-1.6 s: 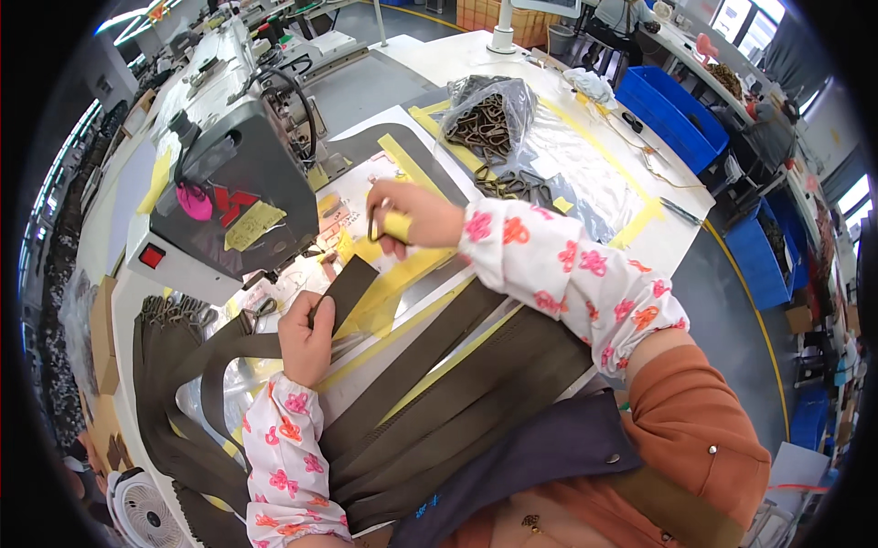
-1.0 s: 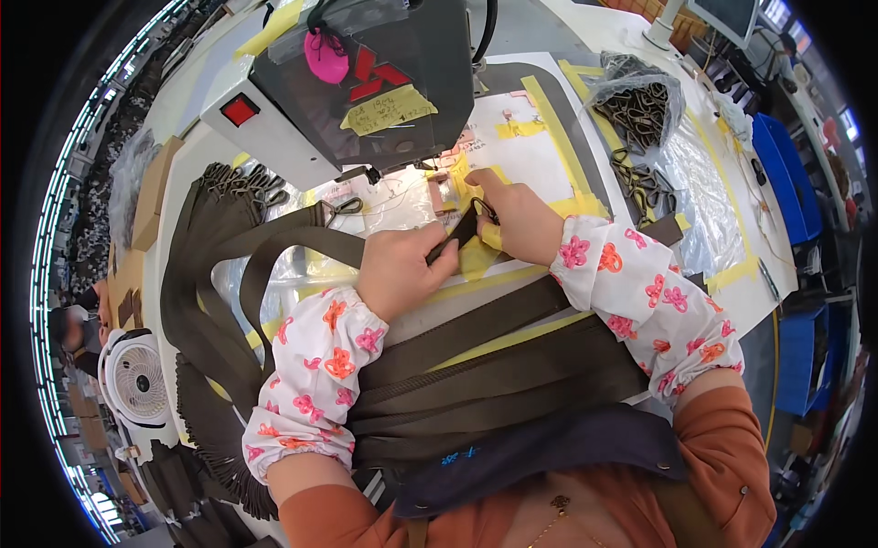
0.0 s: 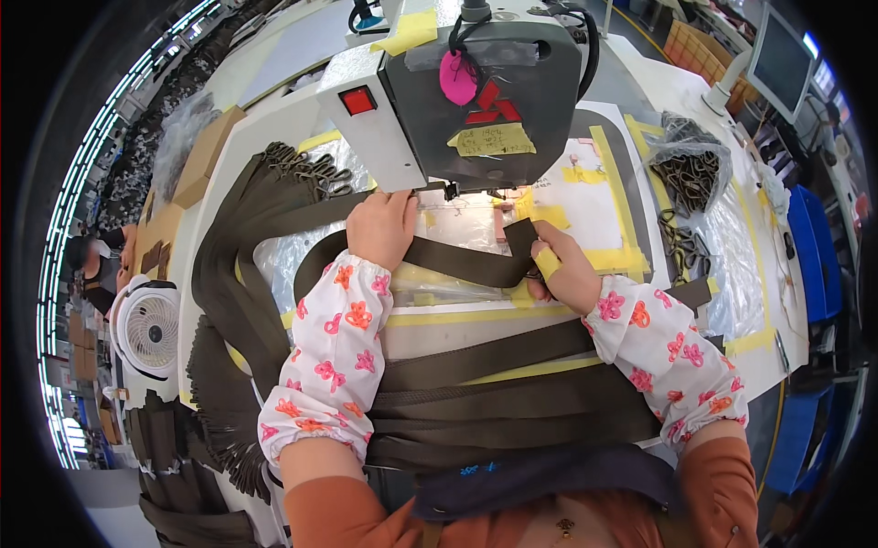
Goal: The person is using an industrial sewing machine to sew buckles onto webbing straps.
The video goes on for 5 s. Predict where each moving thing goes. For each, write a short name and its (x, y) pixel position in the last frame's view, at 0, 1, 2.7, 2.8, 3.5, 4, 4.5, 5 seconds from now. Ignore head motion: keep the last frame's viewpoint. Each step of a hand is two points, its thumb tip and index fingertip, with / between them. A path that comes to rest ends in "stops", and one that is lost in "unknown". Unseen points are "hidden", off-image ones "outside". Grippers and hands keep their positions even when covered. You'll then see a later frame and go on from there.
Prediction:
dark olive webbing strap: (425, 255) (355, 250) (403, 214) (403, 214) (411, 202) (411, 203) (393, 203) (384, 199)
metal snap hook buckle: (535, 271) (537, 290) (559, 270) (560, 270) (544, 207) (528, 214) hidden hidden
left hand: (420, 206)/(415, 197) (499, 268)/(513, 234) (503, 245)/(507, 227) (502, 243)/(507, 226) (502, 237)/(506, 218) (492, 246)/(503, 221) (496, 242)/(503, 225) (478, 237)/(496, 216)
right hand: (534, 246)/(521, 251) (524, 235)/(513, 254) (530, 228)/(517, 241) (530, 228)/(517, 241) (520, 227)/(521, 193) (521, 227)/(524, 204) (527, 236)/(513, 218) (527, 238)/(516, 223)

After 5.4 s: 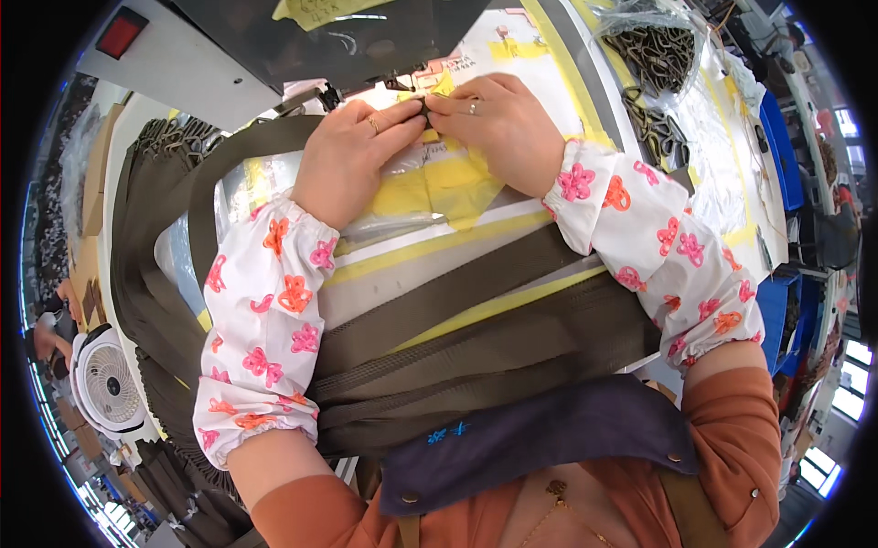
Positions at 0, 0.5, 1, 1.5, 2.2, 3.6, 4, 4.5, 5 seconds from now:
dark olive webbing strap: (261, 140) (253, 163) (248, 155) (243, 147) (239, 151) (234, 149) (223, 146) (213, 177) (201, 181)
metal snap hook buckle: hidden hidden hidden hidden hidden hidden hidden (363, 148) (297, 146)
left hand: (389, 148)/(414, 123) (397, 152)/(417, 129) (393, 139)/(403, 122) (386, 119)/(397, 107) (384, 123)/(397, 111) (377, 115)/(388, 106) (209, 181)/(196, 168) (159, 222)/(156, 225) (207, 199)/(194, 166)
right hand: (465, 131)/(439, 116) (457, 145)/(447, 135) (461, 132)/(444, 124) (469, 116)/(439, 103) (458, 126)/(426, 105) (462, 119)/(434, 111) (448, 111)/(428, 100) (362, 170)/(351, 156) (357, 205)/(351, 189)

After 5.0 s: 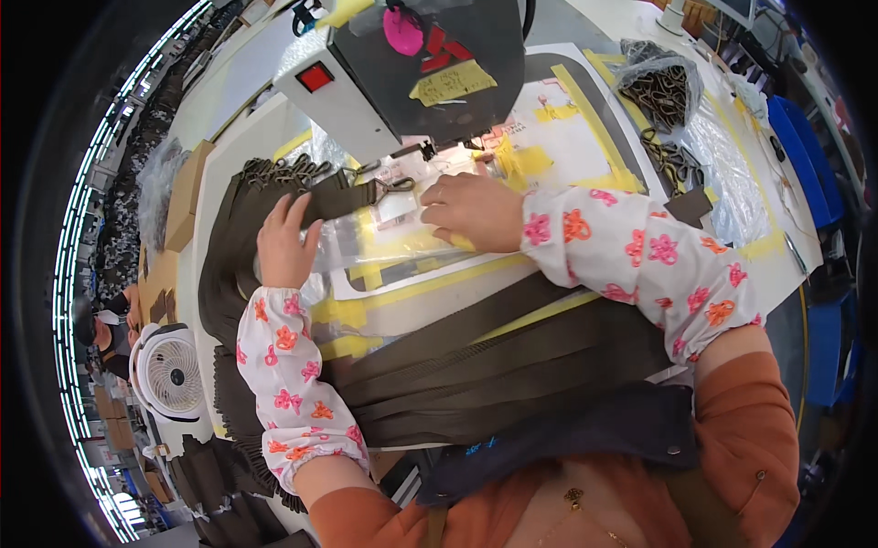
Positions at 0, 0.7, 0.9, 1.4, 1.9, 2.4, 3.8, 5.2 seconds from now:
dark olive webbing strap: (295, 216) (275, 226) stops
dark olive webbing strap: (453, 323) (539, 288) (549, 284) (535, 294) (390, 258) (339, 255) (336, 259) (356, 261)
metal snap hook buckle: hidden hidden hidden hidden hidden hidden (524, 196) (527, 229)
left hand: (312, 223)/(304, 194) (507, 315)/(488, 304) (506, 301)/(493, 303) (500, 301)/(499, 294) (302, 257)/(289, 245) (509, 235)/(499, 233) (494, 212)/(492, 200) (501, 213)/(503, 193)
right hand: (442, 234)/(437, 221) (582, 284)/(588, 259) (587, 262)/(587, 253) (589, 291)/(605, 250) (508, 248)/(517, 236) (648, 129)/(647, 125) (512, 203)/(521, 185) (511, 186)/(506, 205)

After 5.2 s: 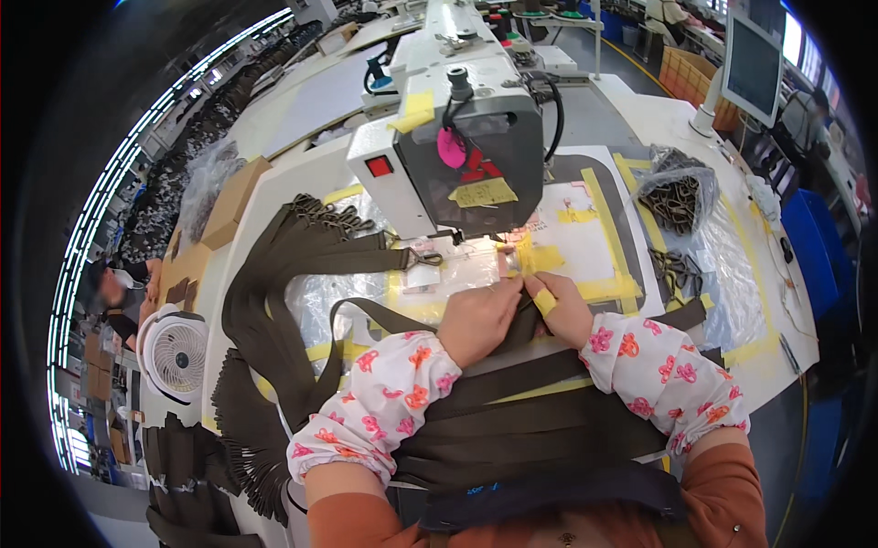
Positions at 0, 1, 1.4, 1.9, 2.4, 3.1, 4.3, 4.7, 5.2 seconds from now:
dark olive webbing strap: (377, 314) (382, 310) (404, 287) (414, 272) (414, 286) (404, 277) (385, 273) (367, 273) (350, 273)
metal snap hook buckle: (532, 318) (544, 331) (553, 291) (543, 263) (546, 252) (526, 260) hidden hidden hidden
left hand: (511, 300)/(516, 283) (514, 293)/(512, 294) (513, 294)/(513, 277) (499, 271)/(502, 254) (507, 284)/(513, 265) (502, 284)/(508, 268) (491, 278)/(504, 265) (493, 271)/(501, 259) (498, 260)/(504, 252)
right hand: (525, 278)/(518, 293) (529, 282)/(534, 293) (537, 246)/(522, 257) (518, 260)/(533, 238) (528, 269)/(528, 243) (528, 271)/(524, 258) (532, 280)/(522, 266) (536, 275)/(524, 260) (548, 262)/(525, 244)

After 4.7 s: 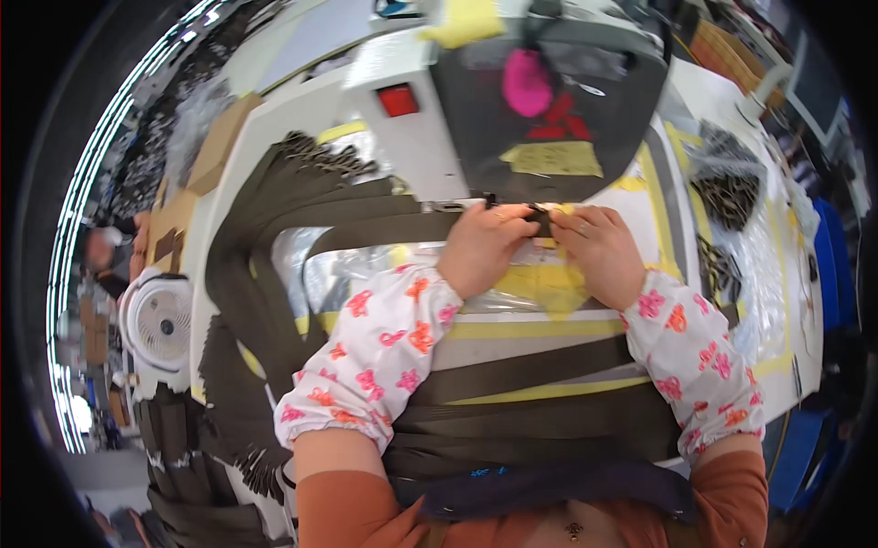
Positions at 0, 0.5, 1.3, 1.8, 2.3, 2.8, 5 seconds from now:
dark olive webbing strap: (370, 232) (345, 230) (360, 217) (344, 233) (369, 227) (375, 211) (300, 223)
left hand: (523, 238)/(534, 226) (529, 226)/(537, 217) (529, 217)/(537, 207) (528, 248)/(535, 239) (517, 244)/(519, 238) (510, 217)/(526, 212) (392, 291)/(389, 258)
right hand: (573, 250)/(562, 231) (586, 236)/(564, 212) (584, 231)/(564, 204) (577, 253)/(563, 233) (568, 249)/(555, 231) (564, 233)/(550, 218) (459, 255)/(447, 239)

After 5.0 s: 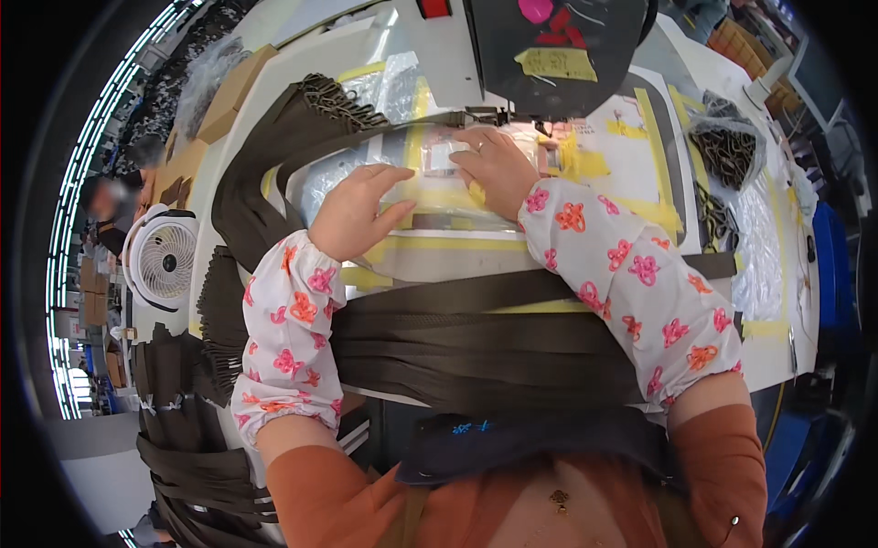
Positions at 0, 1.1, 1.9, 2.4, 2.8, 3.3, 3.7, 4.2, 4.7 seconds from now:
dark olive webbing strap: (473, 292) (533, 308) (442, 201) (402, 186) (395, 189) (393, 189) (389, 186) (396, 193) (403, 183)
metal snap hook buckle: hidden hidden hidden hidden hidden (628, 147) (572, 205) (561, 207) (560, 221)
left hand: (403, 205)/(403, 175) (499, 311)/(499, 299) (380, 187)/(365, 181) (572, 236)/(570, 215) (580, 233)/(570, 226) (569, 219)/(559, 217) (544, 188)/(540, 188) (554, 217)/(542, 210) (561, 204)/(554, 188)
right hand: (468, 180)/(459, 163) (593, 311)/(613, 288) (583, 256)/(596, 256) (620, 209)/(623, 203) (708, 208)/(710, 198) (649, 130)/(641, 132) (574, 199)/(573, 185) (563, 213)/(572, 198) (559, 191)/(553, 207)

